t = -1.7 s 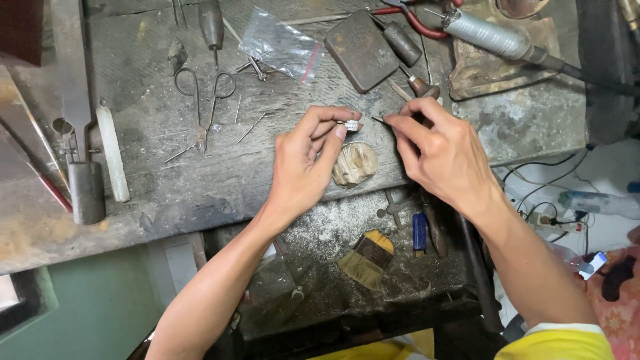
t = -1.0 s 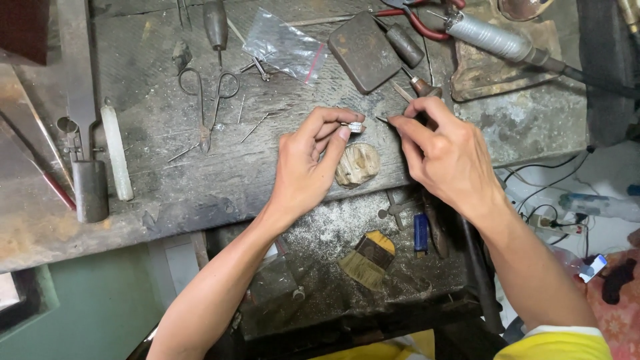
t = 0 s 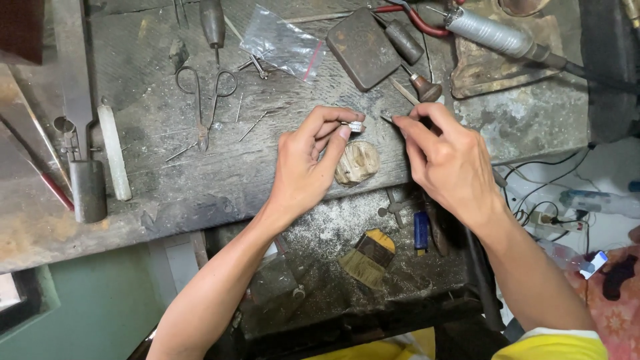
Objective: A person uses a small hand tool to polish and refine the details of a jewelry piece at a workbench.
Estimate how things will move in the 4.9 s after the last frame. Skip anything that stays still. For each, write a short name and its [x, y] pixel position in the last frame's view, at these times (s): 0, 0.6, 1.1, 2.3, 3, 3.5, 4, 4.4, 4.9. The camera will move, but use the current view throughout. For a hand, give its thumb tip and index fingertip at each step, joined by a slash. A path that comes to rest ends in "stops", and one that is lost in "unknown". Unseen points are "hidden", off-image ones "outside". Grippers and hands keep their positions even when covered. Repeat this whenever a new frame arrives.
thin needle file: [388, 120] [385, 119] [386, 121] [391, 124] [396, 128] [402, 125] [401, 128] [401, 133] [402, 133]
right hand: [409, 131]/[398, 128] [404, 130]/[394, 125] [406, 132]/[397, 129] [416, 136]/[401, 132] [422, 141]/[407, 134] [424, 144]/[408, 133] [427, 143]/[408, 135] [421, 150]/[407, 138] [421, 149]/[407, 140]

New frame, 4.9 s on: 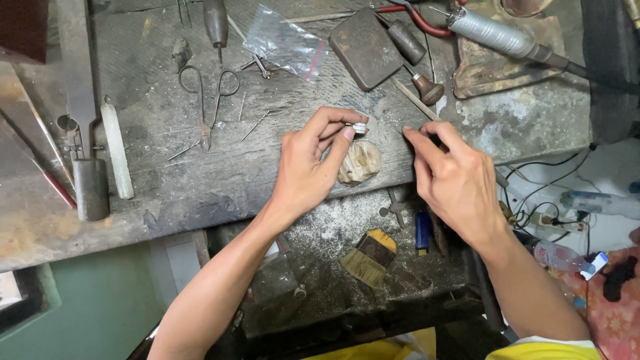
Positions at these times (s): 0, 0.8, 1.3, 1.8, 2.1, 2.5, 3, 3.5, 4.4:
small silver ring: [358, 128] [358, 129] [373, 141] stops
thin needle file: [404, 133] [403, 129] [406, 141] [388, 147] [388, 147] [386, 147] [386, 148] [387, 148] [391, 150]
left hand: [345, 132]/[359, 119] [347, 131]/[360, 119] [363, 139]/[379, 130] [363, 142]/[385, 134] [364, 143]/[386, 135] [363, 144]/[385, 135] [360, 144]/[383, 135] [359, 146]/[379, 138] [364, 142]/[387, 135]
right hand: [423, 149]/[409, 140] [424, 148]/[407, 136] [425, 155]/[406, 142] [411, 163]/[390, 149] [409, 162]/[389, 149] [407, 161]/[388, 148] [405, 159]/[385, 150] [402, 161]/[382, 154] [409, 166]/[389, 151]

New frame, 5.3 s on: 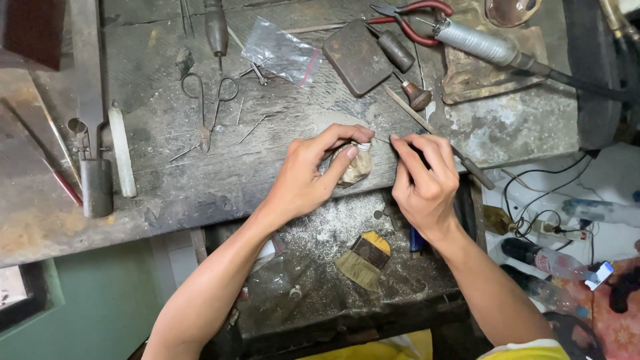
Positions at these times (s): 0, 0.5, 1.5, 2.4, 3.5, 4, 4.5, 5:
small silver ring: [363, 146] [362, 145] [345, 133] [348, 136] [355, 141] stops
thin needle file: [388, 142] [387, 142] [388, 142] [380, 131] stops
short graver with dark cylindrical handle: [394, 49] [394, 49] [394, 49] [394, 49] [400, 149] [398, 161] [395, 161] [390, 164]
left hand: [352, 148]/[368, 135] [354, 153]/[364, 138] [351, 148]/[344, 113] [347, 147]/[347, 123] [350, 149]/[351, 146] [349, 147]/[346, 148] stops
right hand: [406, 146]/[392, 140] [409, 148]/[395, 140] [407, 147]/[396, 141] [420, 70]/[419, 44] [400, 158]/[382, 126] [376, 158]/[367, 138] [373, 157]/[364, 139] [375, 155]/[377, 151]

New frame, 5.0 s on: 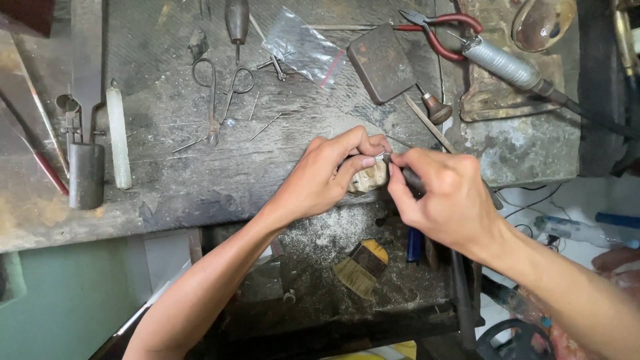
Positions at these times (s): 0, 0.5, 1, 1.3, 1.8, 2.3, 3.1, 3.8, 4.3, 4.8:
short graver with dark cylindrical handle: [410, 179] [440, 169] [440, 200] [448, 199] [439, 211] [427, 195] [415, 178] [411, 177] [404, 179] [410, 173]
right hand: [397, 168]/[398, 165] [421, 162]/[425, 122] [530, 144]/[480, 224] [575, 158]/[488, 227] [511, 187]/[467, 230] [402, 182]/[403, 171] [396, 163]/[393, 163] [397, 165]/[398, 167] [395, 167]/[392, 170] [395, 163]/[396, 167]

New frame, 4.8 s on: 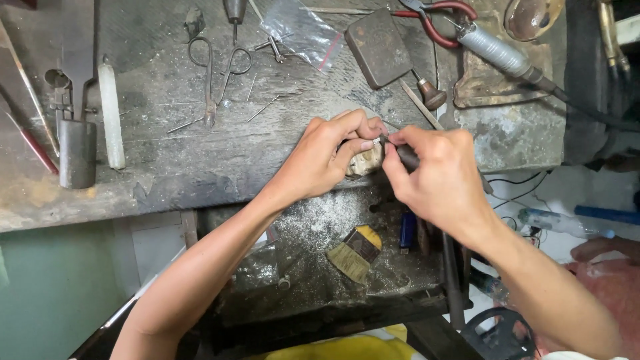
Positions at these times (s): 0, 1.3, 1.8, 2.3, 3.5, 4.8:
short graver with dark cylindrical handle: [405, 155] [386, 146] [426, 171] [418, 174] [395, 161] [409, 165]
right hand: [391, 145]/[392, 148] [387, 154]/[388, 152] [408, 154]/[410, 147] [399, 158]/[399, 147] [390, 147]/[389, 149] [390, 148]/[389, 145]

